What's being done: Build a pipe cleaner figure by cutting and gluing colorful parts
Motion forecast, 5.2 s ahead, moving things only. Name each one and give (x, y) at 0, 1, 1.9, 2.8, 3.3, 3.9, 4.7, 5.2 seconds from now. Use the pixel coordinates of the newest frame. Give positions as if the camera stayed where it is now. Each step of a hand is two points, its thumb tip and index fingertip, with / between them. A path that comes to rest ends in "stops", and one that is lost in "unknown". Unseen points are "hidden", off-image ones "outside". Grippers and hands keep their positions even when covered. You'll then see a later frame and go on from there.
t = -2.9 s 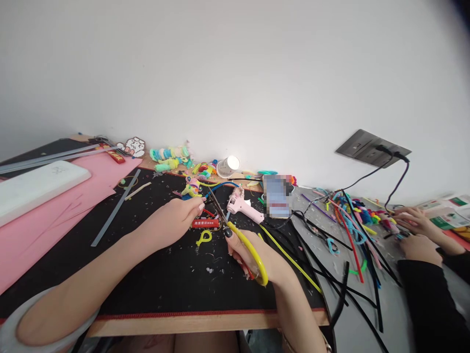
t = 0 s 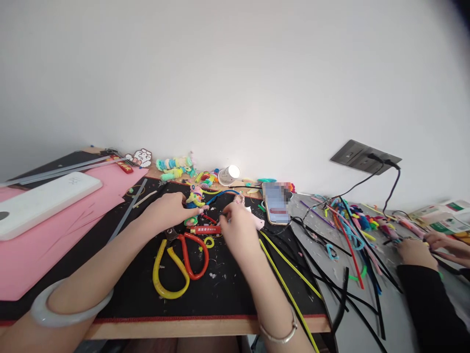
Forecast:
pink hot glue gun: (248, 213) (256, 196) (251, 201) (248, 202) (247, 202) (249, 202) (249, 203) (258, 200)
right hand: (222, 219)/(223, 216) (256, 206)/(255, 201) (241, 209)/(241, 210) (239, 210)/(240, 221) (238, 210)/(241, 221) (240, 210)/(243, 218) (239, 210)/(241, 216) (246, 207)/(246, 210)

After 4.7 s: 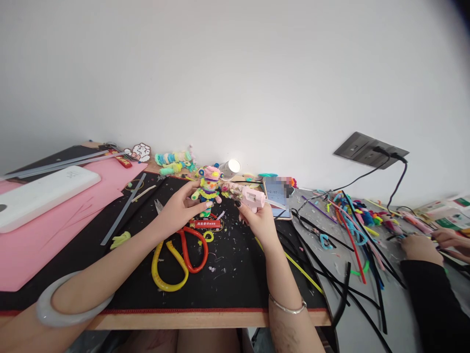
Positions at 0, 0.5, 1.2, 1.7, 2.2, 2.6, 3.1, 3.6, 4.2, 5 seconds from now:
multicolored pipe cleaner figure: (209, 186) (207, 185) (209, 187) (209, 187) (209, 187) (209, 187) (206, 184) (186, 171) (191, 174) (198, 179)
pink hot glue gun: (249, 196) (259, 193) (244, 198) (245, 198) (244, 198) (243, 199) (248, 197) (249, 197) (244, 200) hidden
left hand: (213, 202)/(210, 186) (210, 202)/(204, 185) (209, 204)/(205, 185) (209, 204)/(205, 186) (209, 204)/(204, 187) (207, 203)/(204, 185) (206, 200)/(201, 184) (195, 185)/(184, 174) (199, 190)/(189, 176) (202, 193)/(193, 177)
right hand: (239, 204)/(241, 210) (246, 201)/(246, 204) (234, 207)/(235, 210) (236, 206)/(239, 214) (235, 207)/(235, 212) (235, 208)/(232, 202) (239, 205)/(238, 199) (254, 208)/(254, 197) (244, 196)/(240, 198) (239, 196)/(235, 200)

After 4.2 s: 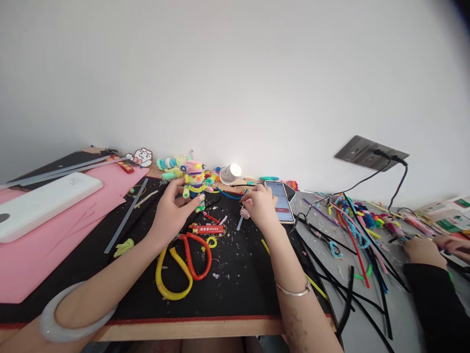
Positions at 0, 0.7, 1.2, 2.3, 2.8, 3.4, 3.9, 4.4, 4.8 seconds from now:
multicolored pipe cleaner figure: (195, 180) (201, 184) (209, 190) (205, 190) (205, 190) (205, 189) (205, 190) (205, 189) (211, 193)
pink hot glue gun: (247, 205) hidden hidden (270, 223) stops
left hand: (202, 196)/(192, 182) (205, 199)/(195, 182) (212, 207)/(206, 192) (211, 203)/(202, 192) (210, 203)/(202, 192) (209, 203)/(201, 192) (210, 203)/(202, 193) (210, 204)/(202, 193) (214, 210)/(209, 196)
right hand: (246, 201)/(242, 202) (241, 200)/(237, 204) (237, 203)/(236, 203) (234, 213)/(227, 213) (230, 210)/(225, 210) (234, 212)/(230, 212) (234, 211)/(230, 212) (232, 211)/(228, 213) (239, 201)/(234, 200)

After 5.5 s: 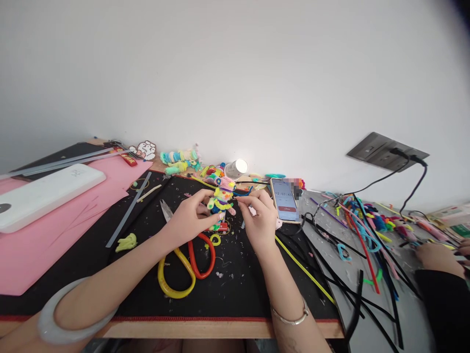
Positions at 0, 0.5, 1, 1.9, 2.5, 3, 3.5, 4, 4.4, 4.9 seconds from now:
multicolored pipe cleaner figure: (222, 197) (223, 198) (223, 199) (223, 200) (224, 200) (224, 201) (225, 200) (208, 186) (204, 181) (206, 182)
flat red case with white lettering: (220, 227) (220, 227) (220, 227) (220, 227) (220, 227) (220, 227) (220, 227) (220, 227) (209, 228) (213, 228)
left hand: (222, 215)/(220, 199) (222, 215)/(221, 199) (224, 217)/(223, 201) (224, 216)/(223, 200) (224, 217)/(224, 201) (224, 218)/(224, 200) (226, 218)/(224, 201) (214, 197)/(206, 186) stops
right hand: (242, 200)/(237, 200) (242, 200)/(236, 202) (242, 200)/(237, 202) (243, 200)/(238, 200) (242, 200)/(237, 201) (243, 199)/(238, 199) (243, 201)/(238, 200) (239, 207)/(235, 209) (220, 226)/(221, 227) (229, 226)/(228, 225)

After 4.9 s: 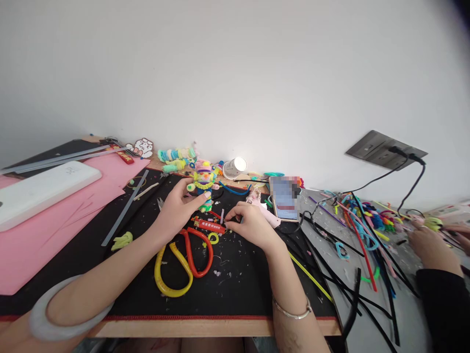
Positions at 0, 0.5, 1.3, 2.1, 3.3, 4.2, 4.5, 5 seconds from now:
multicolored pipe cleaner figure: (203, 180) (201, 178) (202, 180) (204, 180) (207, 183) (207, 183) (207, 183) (217, 191)
flat red case with white lettering: (211, 227) (215, 206) (215, 206) (215, 206) (215, 206) (215, 206) (215, 206) hidden
tiny pink pipe cleaner piece: (222, 216) (222, 217) (223, 218) (222, 219) (225, 218) (222, 218) (223, 218) (240, 197)
left hand: (210, 194)/(201, 182) (208, 191)/(200, 179) (209, 192)/(199, 181) (210, 194)/(200, 182) (213, 196)/(206, 185) (213, 197)/(206, 185) (213, 196)/(206, 184) (218, 207)/(216, 192)
right hand: (227, 224)/(226, 224) (225, 208)/(219, 201) (232, 219)/(227, 222) (230, 220)/(227, 222) (233, 208)/(230, 215) (230, 224)/(226, 226) (234, 219)/(227, 220) (244, 200)/(240, 199)

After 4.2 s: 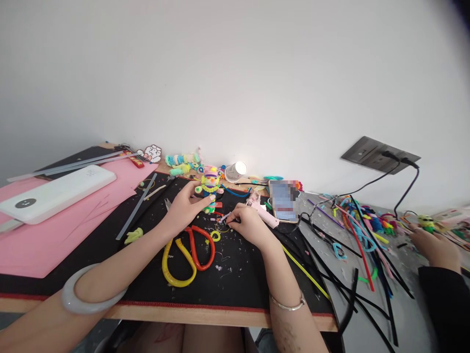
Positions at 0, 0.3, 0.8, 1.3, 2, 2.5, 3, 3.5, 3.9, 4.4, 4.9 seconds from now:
multicolored pipe cleaner figure: (210, 184) (210, 184) (219, 191) (225, 199) (226, 200) stops
tiny pink pipe cleaner piece: (224, 218) (225, 217) (240, 197) (233, 198) hidden hidden hidden hidden hidden hidden hidden
left hand: (215, 196)/(209, 186) (215, 196)/(209, 185) (220, 205)/(218, 193) (223, 213)/(222, 197) (221, 216)/(222, 200) (222, 215)/(222, 199) (222, 215)/(223, 200) stops
right hand: (231, 223)/(227, 225) (235, 218)/(228, 219) (244, 200)/(240, 199) (240, 200)/(234, 200) (237, 201)/(232, 202) (237, 201)/(233, 199) (238, 200)/(233, 200) (237, 201)/(232, 201) (237, 200)/(232, 201) (238, 200)/(233, 201) (237, 200)/(240, 189)

